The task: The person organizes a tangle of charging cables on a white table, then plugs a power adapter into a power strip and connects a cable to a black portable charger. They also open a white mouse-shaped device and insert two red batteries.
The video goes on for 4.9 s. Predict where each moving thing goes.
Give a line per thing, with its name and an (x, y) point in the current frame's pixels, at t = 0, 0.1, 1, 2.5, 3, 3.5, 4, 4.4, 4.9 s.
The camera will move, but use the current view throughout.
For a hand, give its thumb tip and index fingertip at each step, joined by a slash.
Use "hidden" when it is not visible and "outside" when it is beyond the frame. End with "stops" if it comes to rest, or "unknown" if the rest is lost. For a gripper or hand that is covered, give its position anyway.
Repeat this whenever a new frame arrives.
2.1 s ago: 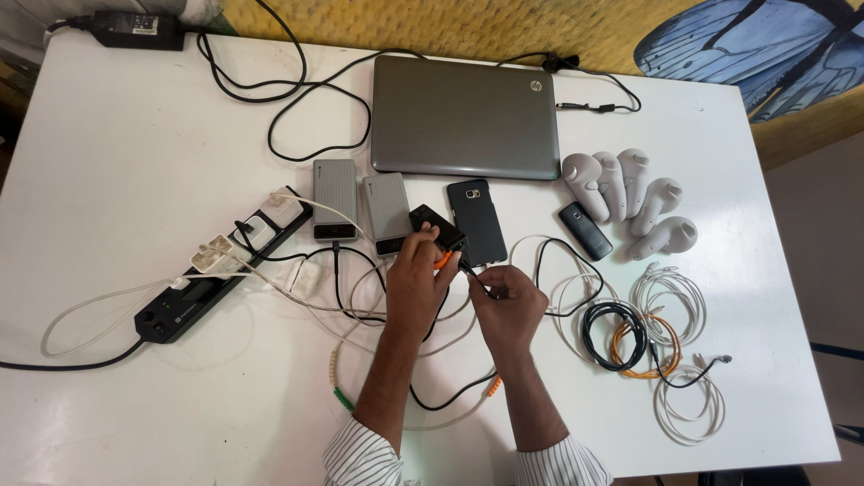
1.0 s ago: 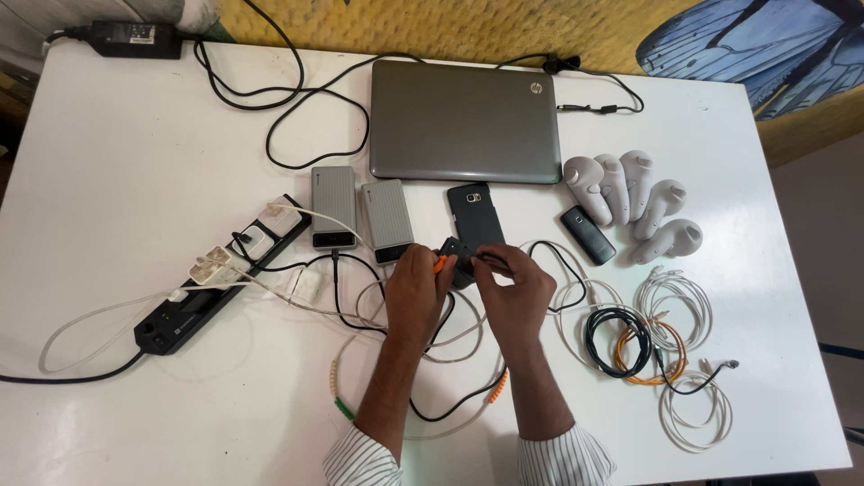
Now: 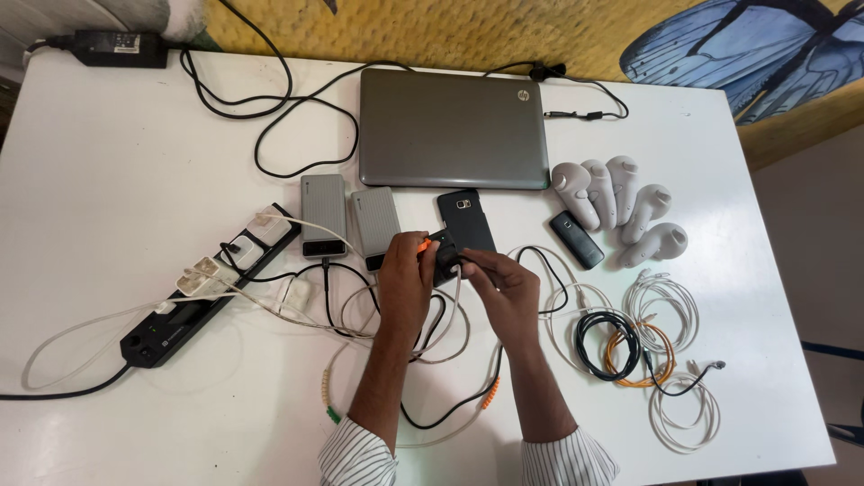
black power bank with orange strap: (444, 258) (446, 255) (419, 231) stops
black charging cable: (473, 398) (473, 397) (486, 401) (488, 452) (468, 467) (417, 450) (409, 389) (421, 384) (460, 405)
white earbuds case: (296, 293) (296, 293) (296, 293) (296, 293) (296, 293) (296, 293) (296, 293) (296, 299) (302, 323)
left hand: (434, 242)/(424, 239) (434, 239)/(425, 235) (428, 254)/(414, 220) (336, 438)/(337, 408) (302, 437)/(301, 413) (257, 399)/(248, 381) (277, 339)/(244, 315) (289, 330)/(259, 303) (296, 354)/(277, 335)
right hand: (465, 267)/(466, 252) (477, 262)/(471, 250) (559, 273)/(551, 267) (376, 398)/(390, 382) (350, 410)/(358, 400) (310, 395)/(309, 382) (316, 350)/(319, 335) (323, 346)/(326, 334) (349, 360)/(349, 350)

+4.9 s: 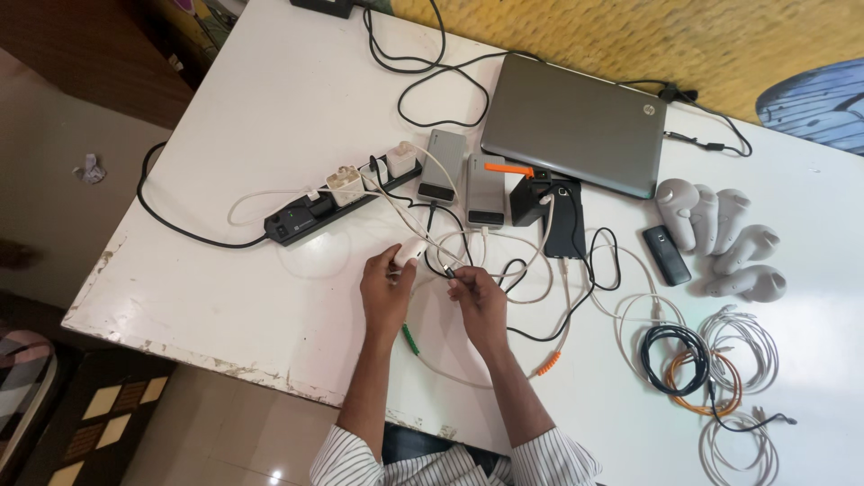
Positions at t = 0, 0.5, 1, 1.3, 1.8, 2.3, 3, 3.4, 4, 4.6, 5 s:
black charging cable: (566, 316) (583, 326) (602, 330) (614, 338) (608, 348) (616, 354) (616, 346) (615, 342) (611, 339) (602, 335) (594, 329)
white earbuds case: (409, 252) (452, 281) (482, 292) (482, 297) (482, 302) (473, 298) (468, 296) (470, 299) (469, 300) (464, 299) (458, 298)
left hand: (413, 262)/(400, 244) (449, 299)/(450, 281) (486, 316)/(483, 290) (487, 324)/(481, 292) (488, 335)/(478, 298) (483, 331)/(466, 293) (478, 328)/(462, 288) (478, 331)/(463, 291) (477, 331)/(462, 291) (468, 328)/(458, 290) (456, 325)/(449, 287)
right hand: (454, 280)/(455, 273) (481, 304)/(478, 296) (509, 318)/(501, 310) (513, 330)/(505, 318) (507, 333)/(503, 322) (503, 332)/(502, 315) (500, 331)/(505, 318) (500, 332)/(504, 320) (496, 332)/(500, 321) (484, 333)/(490, 320) (472, 335)/(477, 321)

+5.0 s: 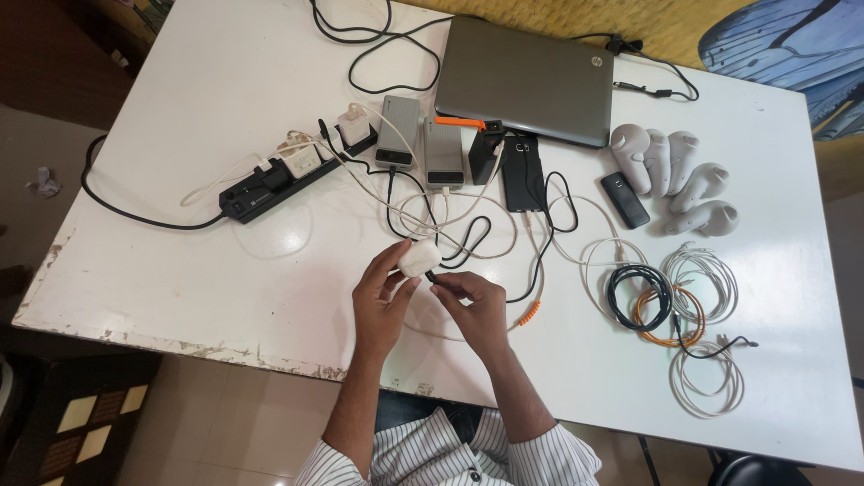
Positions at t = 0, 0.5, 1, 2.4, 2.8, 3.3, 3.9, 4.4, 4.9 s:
black charging cable: (541, 258) (544, 261) (547, 262) (539, 267) (524, 270) (506, 263) (491, 261) stops
white earbuds case: (420, 258) (421, 255) (423, 257) (386, 261) (373, 247) (352, 219) (346, 201) (350, 195) (355, 186)
left hand: (417, 279)/(405, 242) (419, 278)/(406, 242) (427, 281)/(409, 240) (370, 276)/(363, 249) (354, 272)/(346, 244) (318, 243)/(321, 219) (304, 218)/(315, 197) (307, 223)/(322, 203) (310, 244)/(324, 222)
right hand: (435, 290)/(440, 276) (443, 287)/(444, 280) (445, 287)/(448, 279) (412, 278)/(412, 268) (394, 273)/(394, 264) (372, 245)/(374, 238) (362, 221)/(364, 217) (366, 219)/(368, 211) (372, 236)/(371, 216)

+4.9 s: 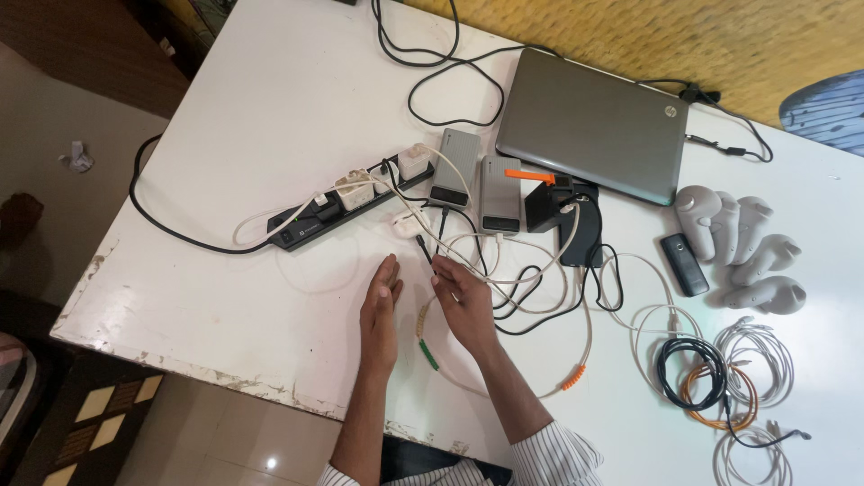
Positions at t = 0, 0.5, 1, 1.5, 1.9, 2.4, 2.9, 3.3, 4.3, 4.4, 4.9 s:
white handheld controller: (697, 219) (697, 219) (697, 219) (697, 219) (697, 219) (697, 219) (697, 219) (697, 219) (717, 215) (722, 215) (709, 242)
left hand: (379, 288)/(388, 258) (399, 315)/(409, 280) (432, 341)/(442, 301) (487, 347)/(494, 306) (543, 351)/(548, 313) (599, 344)/(601, 312) (662, 317)/(663, 292) (689, 285)/(687, 265) (699, 232)/(695, 220) (703, 233)/(699, 219) (701, 260)/(698, 243)
right hand: (435, 279)/(436, 256) (474, 308)/(459, 287) (557, 335)/(526, 307) (630, 365)/(595, 330) (672, 380)/(636, 344) (710, 384)/(678, 351) (741, 355)/(709, 327) (761, 322)/(736, 301) (720, 246)/(741, 235) (725, 242)/(744, 233) (730, 277)/(741, 274)

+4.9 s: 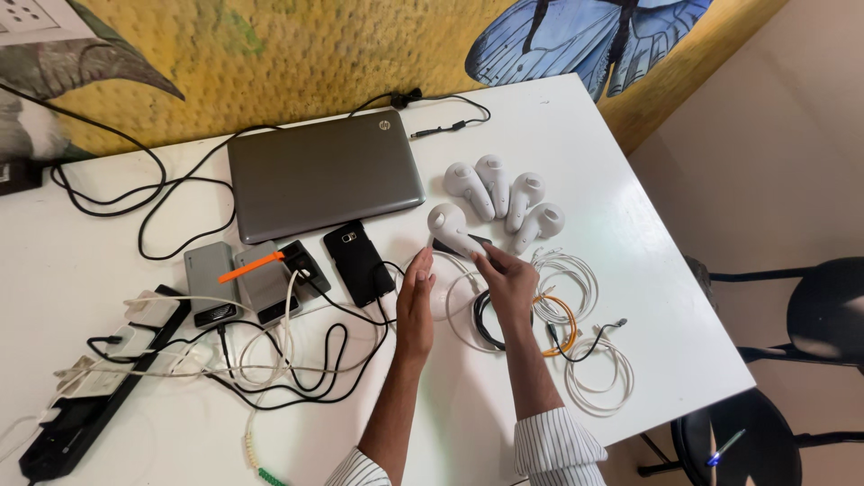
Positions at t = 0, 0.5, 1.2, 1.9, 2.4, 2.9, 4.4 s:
white handheld controller: (454, 231) (432, 297) (338, 387) (320, 394) (320, 396) (317, 397) (303, 391)
left hand: (418, 273)/(425, 249) (382, 345)/(391, 311) (326, 404)/(312, 376) (322, 404)/(303, 388) (324, 404)/(304, 387) (319, 402)/(304, 387) (322, 413)/(314, 397)
right hand: (477, 256)/(489, 245) (467, 328)/(468, 311) (385, 391)/(384, 367) (363, 389)/(368, 364) (364, 390)/(365, 373) (365, 401)/(354, 377) (347, 408)/(365, 404)

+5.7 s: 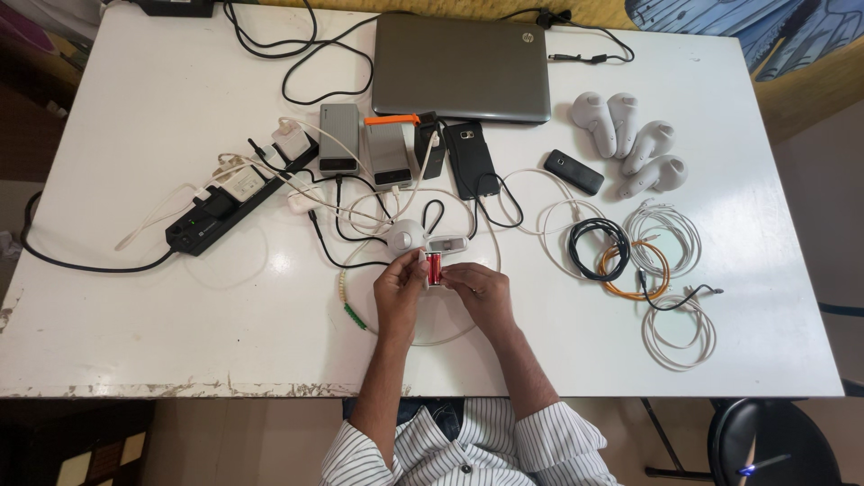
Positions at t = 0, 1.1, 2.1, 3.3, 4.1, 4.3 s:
right hand: (449, 280)/(446, 273) (452, 277)/(448, 266) (451, 269)/(449, 257) (441, 256)/(434, 253) (447, 255)/(439, 253) (454, 254)/(445, 252)

